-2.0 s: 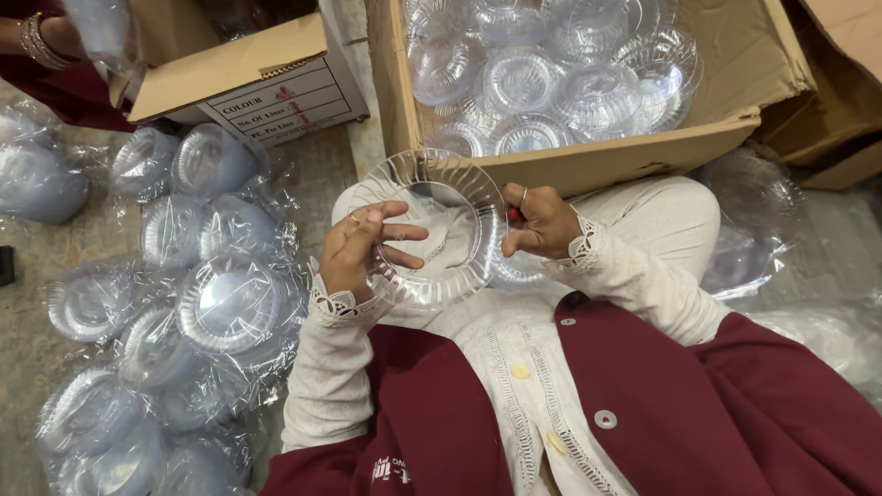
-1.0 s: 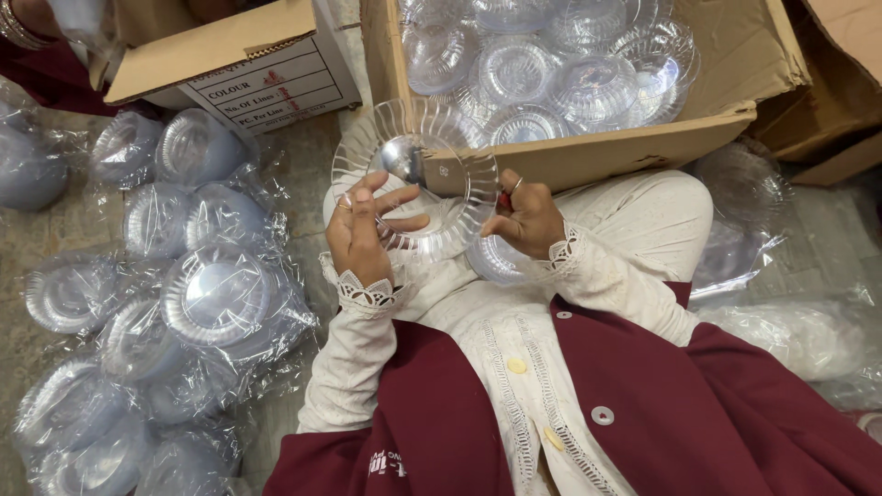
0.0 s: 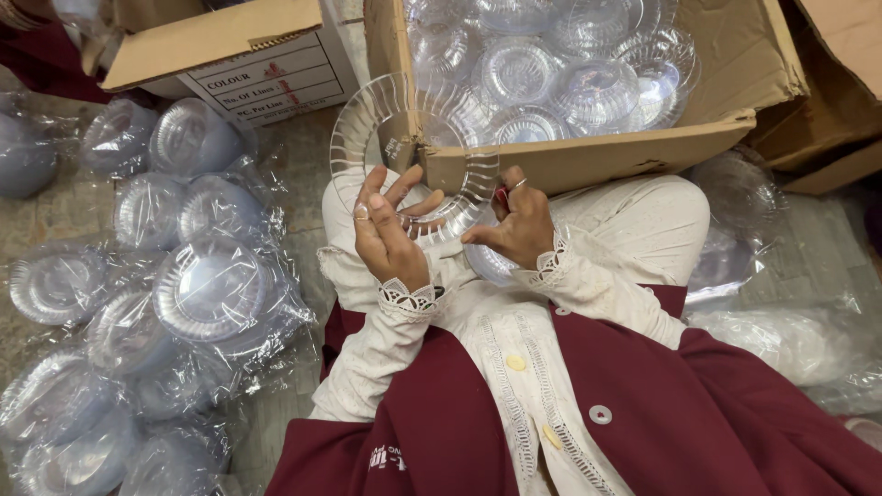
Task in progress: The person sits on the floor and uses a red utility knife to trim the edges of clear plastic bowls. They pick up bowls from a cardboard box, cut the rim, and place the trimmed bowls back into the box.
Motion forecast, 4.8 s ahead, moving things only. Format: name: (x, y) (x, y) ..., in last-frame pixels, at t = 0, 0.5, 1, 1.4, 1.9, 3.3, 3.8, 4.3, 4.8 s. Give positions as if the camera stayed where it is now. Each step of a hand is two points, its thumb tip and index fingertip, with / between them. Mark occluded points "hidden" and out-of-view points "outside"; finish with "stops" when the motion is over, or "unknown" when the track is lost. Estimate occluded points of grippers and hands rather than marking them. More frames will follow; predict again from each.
clear fluted plastic plate: (413, 161) (415, 166) (413, 176) (410, 177) (407, 175) (408, 207) (399, 196) (392, 192) (384, 187)
red utility knife: (500, 198) (498, 203) (501, 203) (489, 216) (483, 209) (496, 197) (489, 199) (481, 205) (473, 216)
left hand: (370, 197)/(379, 168) (399, 201)/(415, 193) (404, 212)/(420, 208) (404, 211)/(416, 206) (405, 207)/(417, 200) (377, 218)/(392, 207) (370, 214)/(383, 203) (369, 213)/(379, 199) (365, 215)/(374, 200)
right hand: (465, 238)/(495, 192) (468, 243)/(500, 205) (469, 243)/(496, 199) (457, 240)/(484, 211) (455, 231)/(482, 210) (483, 259)/(490, 192) (473, 255)/(489, 201) (459, 255)/(483, 202) (451, 240)/(473, 212)

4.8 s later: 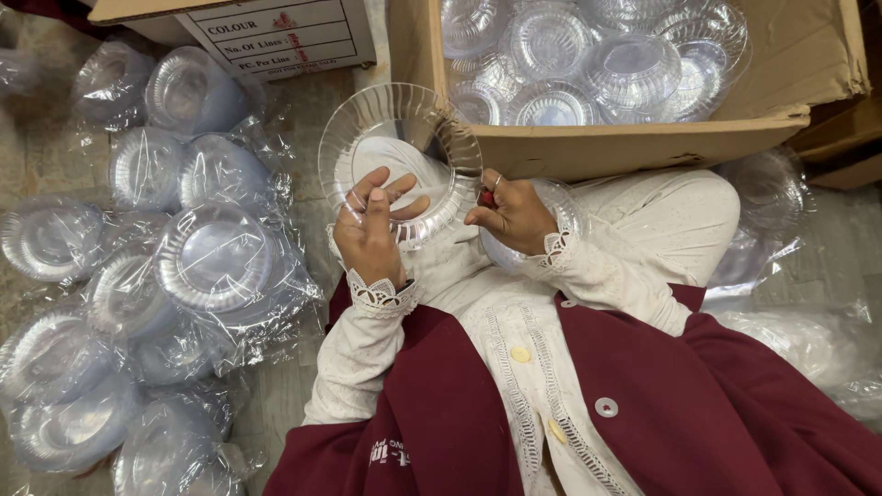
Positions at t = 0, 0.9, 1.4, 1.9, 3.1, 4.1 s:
clear fluted plastic plate: (400, 165) (396, 158) (450, 172) (534, 210) (534, 227) (534, 227)
red utility knife: (487, 198) (482, 202) (537, 181) (622, 230) hidden hidden
left hand: (378, 192)/(387, 176) (383, 194)/(386, 173) (417, 188)/(426, 174) (461, 194)/(479, 198) (498, 190)/(495, 165) (579, 25)/(544, 5)
right hand: (463, 222)/(486, 194) (458, 218)/(485, 198) (508, 183)/(516, 177) (594, 218)/(594, 220) (796, 189)/(807, 189) (649, 22)/outside

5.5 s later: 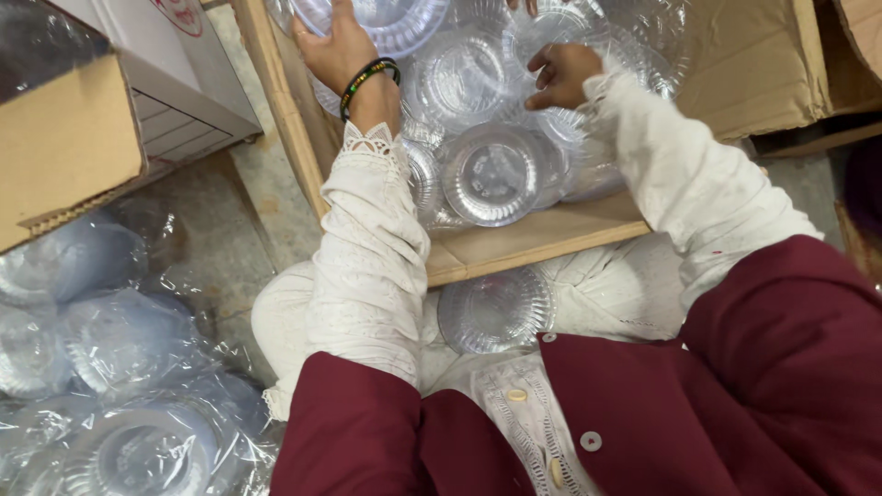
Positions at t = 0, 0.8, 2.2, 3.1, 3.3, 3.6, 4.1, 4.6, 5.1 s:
thick stack of clear plastic plates: (369, 14) (351, 16) (465, 27) (465, 225) (444, 321) (429, 346) (441, 389) (419, 366) (432, 356)
stack of clear plastic plates: hidden (591, 89) outside (591, 84) (591, 84) (591, 84) (591, 84) hidden hidden
stack of small clear plastic bowls: (492, 172) (480, 174) (527, 169) stops
left hand: outside outside outside (429, 226)/(383, 138) (395, 350)/(353, 257) (398, 372)/(359, 326) (419, 405)/(389, 380) (375, 347)/(387, 312) (385, 330)/(437, 310)
right hand: (525, 106)/(530, 69) (494, 177)/(503, 138) outside (536, 222)/(536, 136) (492, 318)/(491, 238) (474, 373)/(481, 295) (493, 396)/(453, 345) (472, 441)/(443, 326) (463, 451)/(451, 314)

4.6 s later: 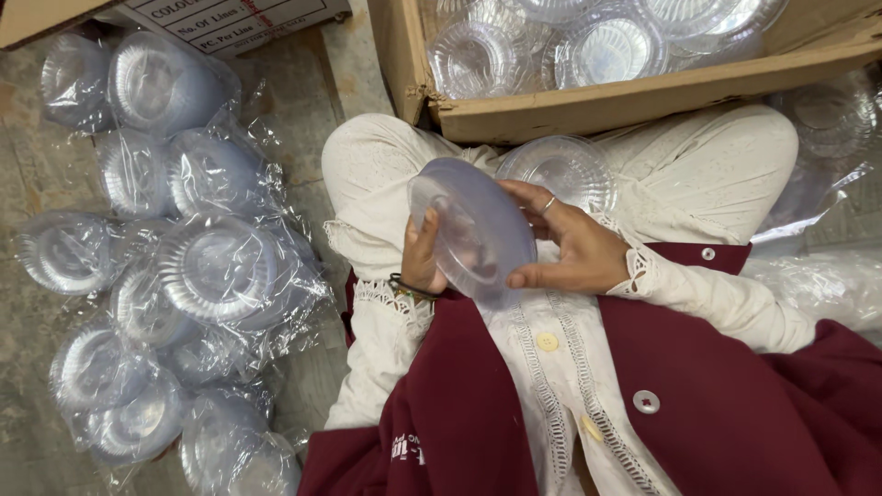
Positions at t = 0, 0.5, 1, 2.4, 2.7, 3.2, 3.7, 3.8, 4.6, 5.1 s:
thick stack of clear plastic plates: (471, 230) (485, 224) (443, 216) (425, 259) (397, 256) (384, 241) (401, 244) (406, 245) (423, 250) (426, 256)
clear fluted plastic plate: hidden hidden hidden (500, 154) (544, 146) (582, 147) (578, 137) (570, 139) (550, 189) (552, 192)
left hand: (431, 214)/(445, 193) (442, 202)/(494, 198) (448, 204)/(489, 197) (399, 245)/(397, 201) (366, 239)/(363, 202) (343, 212)/(349, 191) (372, 222)/(361, 190) (377, 223)/(367, 189) (391, 215)/(388, 184) (399, 231)/(397, 193)
right hand: (517, 284)/(503, 182) (504, 304)/(514, 166) (490, 294)/(492, 176) (554, 169)/(559, 166) (610, 171)/(612, 149) (653, 183)/(670, 153) (643, 178)/(658, 163) (636, 177)/(652, 156) (586, 181)/(599, 159) (663, 144)/(667, 149)

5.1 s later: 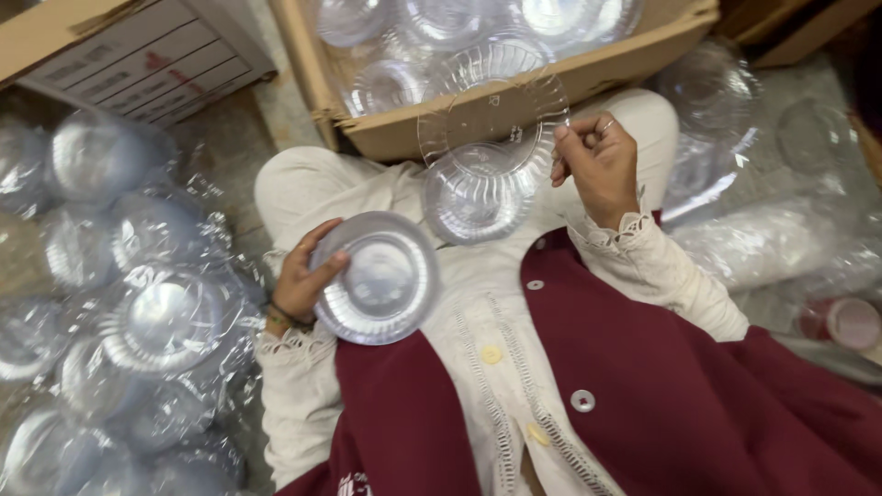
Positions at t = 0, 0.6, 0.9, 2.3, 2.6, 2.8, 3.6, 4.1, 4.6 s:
thick stack of clear plastic plates: (375, 277) (335, 252) (336, 261) (401, 257) (391, 255) (381, 256) (403, 251) (379, 254) (398, 257)
clear fluted plastic plate: (493, 117) (503, 152) (495, 160) hidden hidden hidden hidden hidden hidden
clear fluted plastic plate: hidden hidden hidden (421, 226) (486, 136) (512, 115) hidden hidden hidden
clear fluted plastic plate: hidden hidden hidden hidden hidden hidden (450, 186) (493, 169) hidden
left hand: (343, 255)/(338, 222) (286, 233)/(288, 213) (289, 237)/(295, 218) (376, 217)/(382, 197) (358, 226)/(361, 204) (345, 232)/(348, 211) (369, 221)/(371, 197) (336, 222)/(342, 202) (358, 227)/(360, 204)
right hand: (560, 132)/(565, 136) (567, 167)/(572, 169) (560, 170)/(566, 174) (465, 196)/(468, 193) (550, 130)/(558, 130) (578, 117)/(587, 119) (508, 161)/(512, 160) (547, 140)/(556, 129) (530, 142)/(532, 143)

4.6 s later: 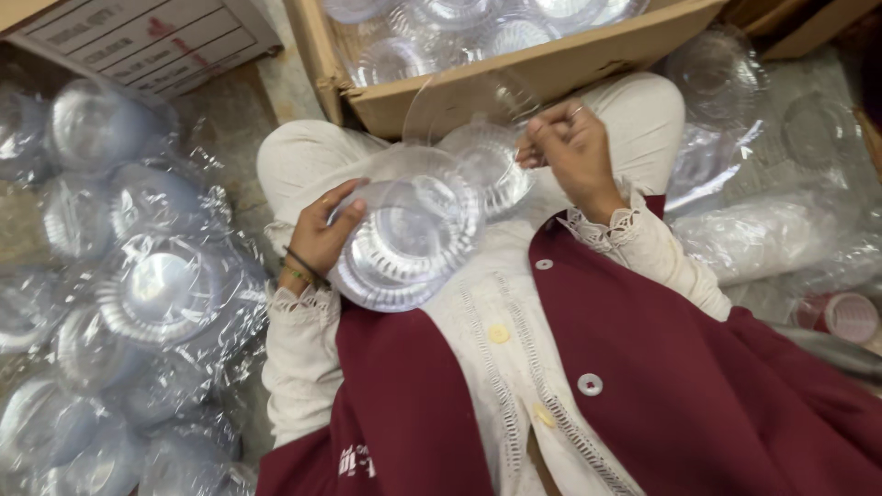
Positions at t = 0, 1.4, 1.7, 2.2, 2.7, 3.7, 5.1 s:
thick stack of clear plastic plates: (400, 237) (404, 233) (399, 233) (383, 230) (392, 234) (383, 247) (334, 188)
clear fluted plastic plate: hidden hidden (442, 153) (508, 125) hidden hidden hidden
left hand: (361, 204)/(364, 182) (368, 198)/(362, 175) (362, 202)/(357, 177) (343, 205)/(341, 182) (355, 206)/(353, 181) (343, 208)/(344, 186) (297, 177)/(279, 158)
right hand: (538, 123)/(539, 124) (493, 175)/(502, 155) (507, 138)/(513, 138) (571, 108)/(585, 99) (520, 131)/(525, 128) (539, 128)/(545, 129) (594, 141)/(591, 143)

